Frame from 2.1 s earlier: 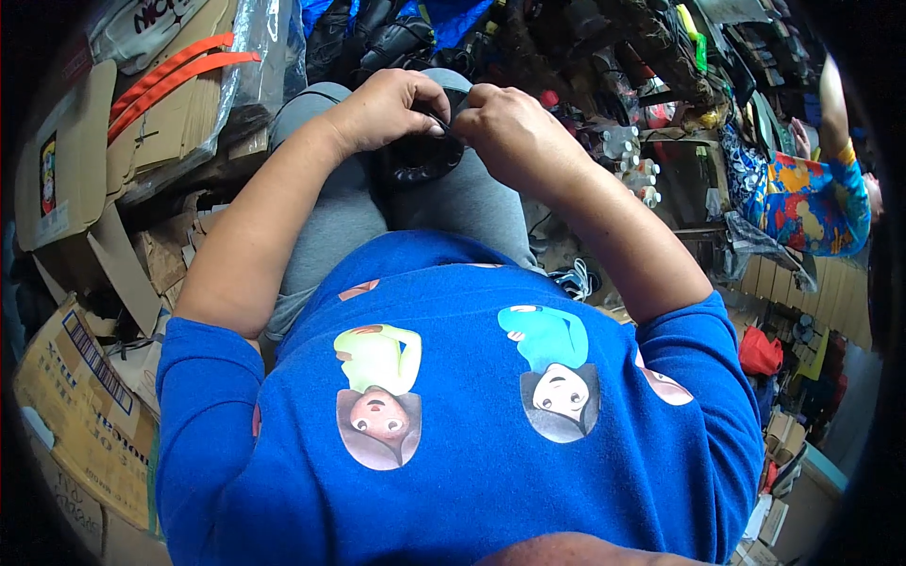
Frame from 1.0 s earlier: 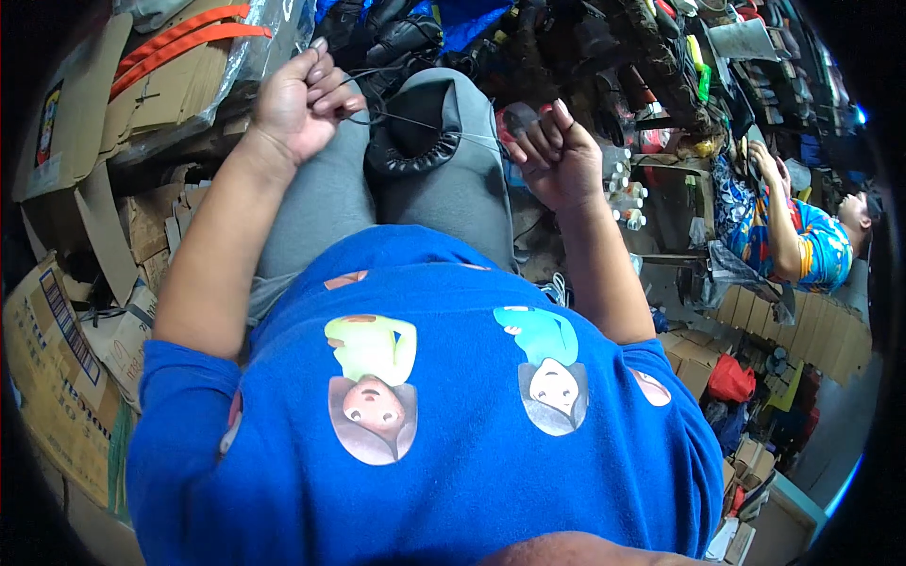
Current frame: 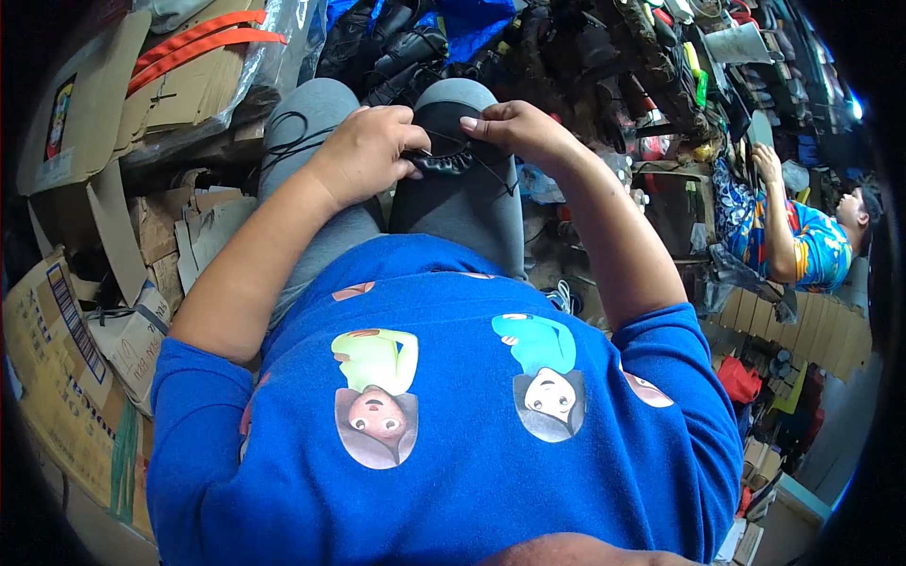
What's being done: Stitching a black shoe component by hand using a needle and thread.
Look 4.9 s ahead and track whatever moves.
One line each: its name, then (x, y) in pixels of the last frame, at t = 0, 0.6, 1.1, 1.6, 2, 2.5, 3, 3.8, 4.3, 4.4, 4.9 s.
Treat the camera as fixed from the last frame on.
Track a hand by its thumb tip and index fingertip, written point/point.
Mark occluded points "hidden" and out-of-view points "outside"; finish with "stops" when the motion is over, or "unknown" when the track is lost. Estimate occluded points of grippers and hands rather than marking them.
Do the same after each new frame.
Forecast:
black thread: (460, 150) (467, 145) (479, 148) (473, 151) (473, 152) (476, 152) (478, 153) (370, 132) (302, 127) stops
sewing needle: hidden hidden (509, 141) (475, 133) (468, 131) (463, 129) (460, 131) (448, 132) (451, 130) (451, 129) (458, 131)
sewing needle: hidden hidden hidden hidden hidden hidden hidden hidden (424, 143) (422, 139) (445, 134)
left hand: (409, 170)/(420, 147) (418, 108)/(423, 101) (457, 120)/(460, 110) (444, 119)/(466, 114) (440, 121)/(466, 115) (449, 120)/(472, 116) (452, 122)/(468, 117) (447, 116)/(461, 107) (400, 142)/(413, 134) (401, 140)/(411, 132) (419, 136)/(434, 126)
right hand: (455, 126)/(466, 136) (480, 126)/(484, 132) (522, 154)/(521, 153) (490, 140)/(482, 132) (486, 141)/(480, 135) (485, 140)/(480, 135) (485, 142)/(474, 131) (475, 147)/(470, 137) (483, 165)/(470, 142) (484, 165)/(469, 141) (496, 143)/(475, 137)

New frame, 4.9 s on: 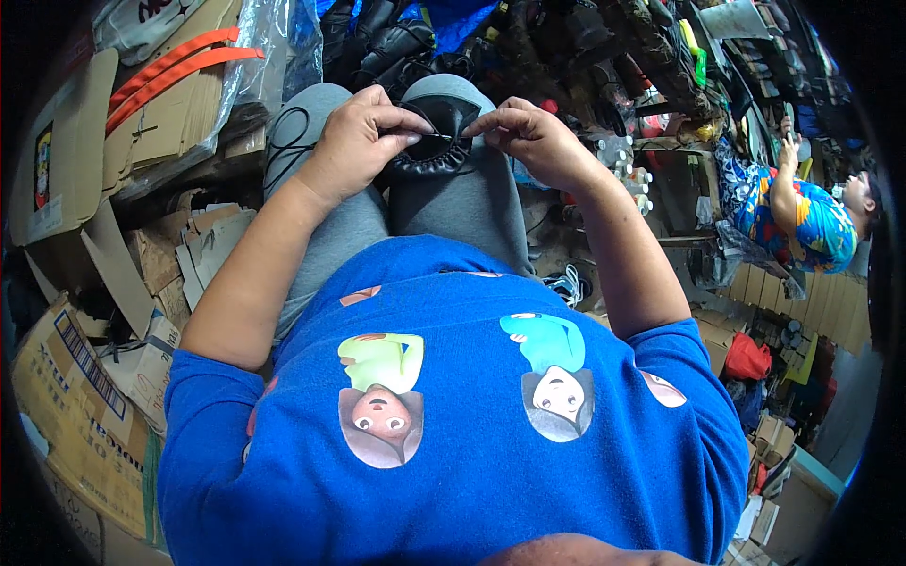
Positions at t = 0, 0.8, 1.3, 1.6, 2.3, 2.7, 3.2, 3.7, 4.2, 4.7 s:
black leather shoe upper: (433, 137) (436, 137) (440, 137) (438, 140) (437, 143) (437, 141) (444, 145) (446, 136) (455, 137) (466, 125)
black thread: (290, 143) (291, 141) (292, 136) (288, 140) (293, 142) (291, 141) (297, 141) (476, 150) (487, 153) (487, 169)
sewing needle: (437, 136) (443, 137) (441, 138) (439, 139) (439, 131) (464, 141) hidden hidden hidden hidden
left hand: (410, 140)/(425, 128) (413, 144)/(431, 134) (419, 139)/(435, 134) (421, 144)/(432, 135) (422, 139)/(434, 131) (418, 141)/(430, 123) (443, 145)/(444, 133) (424, 133)/(426, 124) (449, 142)/(438, 135) (469, 149)/(431, 139)
right hand: (491, 140)/(469, 135) (491, 146)/(467, 134) (487, 152)/(466, 138) (483, 155)/(462, 138) (476, 152)/(461, 135) (475, 155)/(461, 133) (461, 145)/(468, 141) (496, 157)/(493, 150) (520, 170)/(520, 172) (529, 165)/(536, 151)

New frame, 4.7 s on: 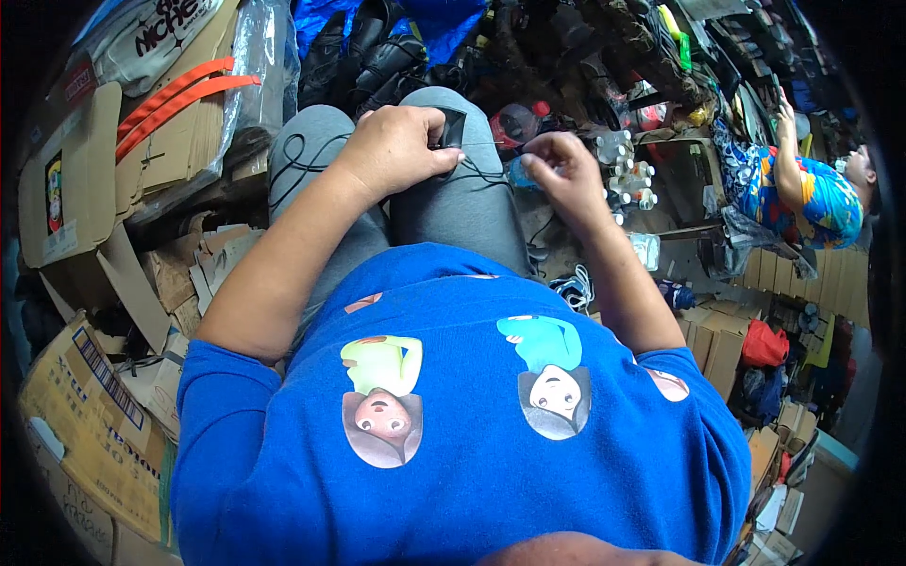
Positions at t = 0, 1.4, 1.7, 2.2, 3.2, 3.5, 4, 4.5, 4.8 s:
black leather shoe upper: (447, 133) (408, 148) (408, 148) (408, 148) (416, 145) (414, 148) (419, 151) (421, 161) (414, 152)
black thread: (478, 174) (394, 141) (442, 162) (389, 137) (468, 137) (470, 139) (459, 135) (447, 131) (440, 128)
sewing needle: hidden (538, 87) hidden hidden hidden (456, 121) (452, 139) (412, 115) (386, 101)
left hand: (458, 157)/(422, 150) (232, 158)/(240, 161) (352, 158)/(362, 187) (85, 183)/(79, 168) (396, 133)/(402, 99) (431, 134)/(427, 119) (431, 141)/(446, 130) (433, 149)/(455, 137) (424, 131)/(433, 101)
right hand: (520, 167)/(525, 153) (551, 93)/(542, 92) (465, 104)/(453, 118) (652, 200)/(654, 186) (489, 123)/(476, 110) (472, 125)/(463, 119) (473, 154)/(459, 143) (477, 151)/(463, 151) (462, 144)/(457, 144)

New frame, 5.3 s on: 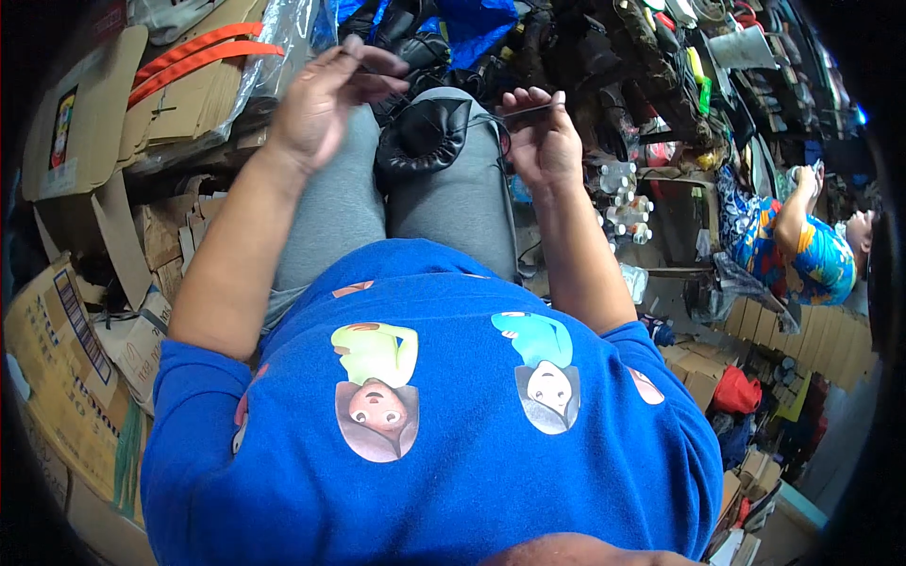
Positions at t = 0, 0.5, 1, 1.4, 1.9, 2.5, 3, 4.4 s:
black leather shoe upper: (423, 137) (423, 137) (445, 143) (440, 148) (423, 152) (427, 152) stops
black thread: (474, 122) (415, 125) (477, 164) (480, 173) (481, 160) (476, 161) (481, 165) (316, 114)
sewing needle: (532, 109) hidden hidden hidden (509, 129) (471, 148) (464, 142) (457, 139)
sewing needle: (361, 61) hidden hidden hidden hidden hidden hidden (444, 147)
left hand: (368, 53)/(391, 62) (283, 91)/(295, 72) (430, 185)/(431, 159) (414, 156)/(425, 134) (457, 138)/(456, 128) (444, 134)/(463, 130) (450, 138)/(465, 132) (408, 147)/(429, 136)
right hand: (556, 93)/(528, 95) (556, 171)/(548, 153) (448, 137)/(469, 138) (464, 121)/(480, 125) (515, 164)/(516, 173) (497, 161)/(481, 149) (490, 150)/(476, 143) (497, 167)/(469, 146)

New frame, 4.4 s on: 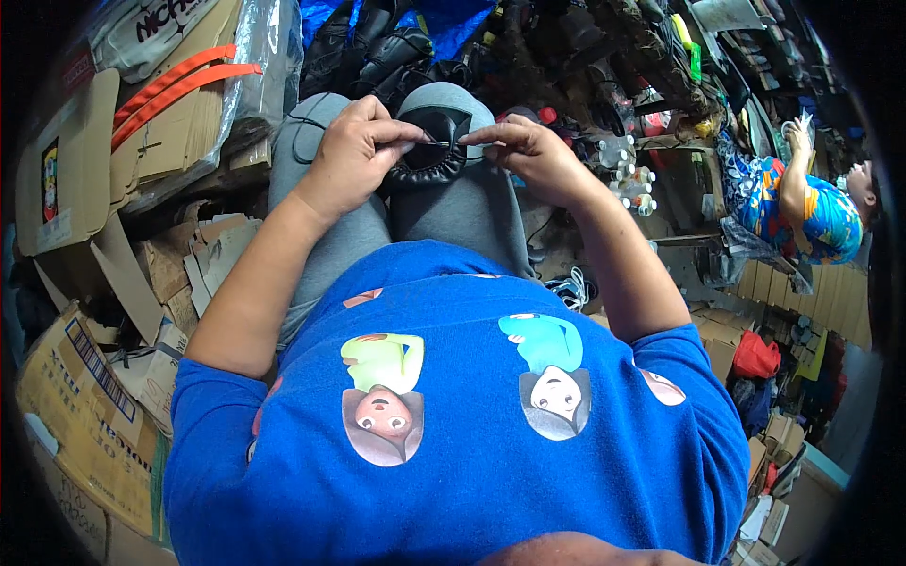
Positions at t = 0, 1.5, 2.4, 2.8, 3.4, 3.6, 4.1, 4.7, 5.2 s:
black thread: (306, 127) (307, 126) (475, 152) (479, 146) (473, 148) (321, 116) (415, 127) (425, 136) (416, 135)
sewing needle: (452, 134) (447, 126) hidden hidden hidden hidden hidden (372, 50) hidden
sewing needle: (439, 144) (464, 140) hidden hidden (474, 127) (486, 114) (528, 72) hidden hidden
left hand: (403, 148)/(423, 135) (419, 148)/(429, 131) (422, 139)/(422, 130) (431, 142)/(438, 132) (424, 138)/(427, 132) (415, 144)/(421, 137) (272, 123)/(285, 118) (338, 63)/(361, 38) (314, 171)/(307, 157)
right hand: (495, 158)/(465, 140) (472, 153)/(457, 133) (493, 163)/(494, 157) (496, 163)/(497, 158) (499, 127)/(493, 114) (484, 136)/(476, 131) (549, 64)/(534, 70) (510, 111)/(489, 128) (513, 165)/(497, 143)

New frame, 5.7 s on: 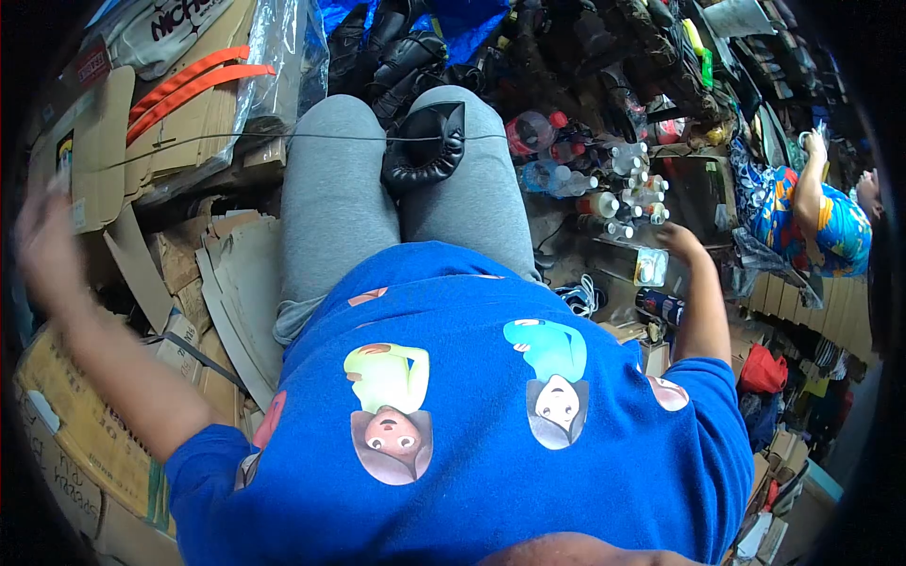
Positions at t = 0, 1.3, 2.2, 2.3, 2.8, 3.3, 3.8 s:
black leather shoe upper: (423, 146) (427, 154) (430, 163) (429, 165) (434, 153) stops
black thread: (403, 139) (466, 138) (474, 137) (475, 137) (480, 137) (485, 122) (459, 140)
sewing needle: hidden hidden hidden hidden hidden (521, 99) (532, 127)
left hand: (62, 173)/(53, 165) (448, 141)/(450, 129) (445, 155)/(468, 142) (443, 159)/(468, 147) (432, 139)/(439, 110) (423, 153)/(422, 130) (391, 54)/(414, 78)
right hand: (658, 243)/(656, 237) (485, 135)/(477, 126) (492, 168)/(473, 161) (496, 164)/(473, 163) (500, 112)/(479, 133) (532, 82)/(517, 89) (541, 103)/(529, 132)

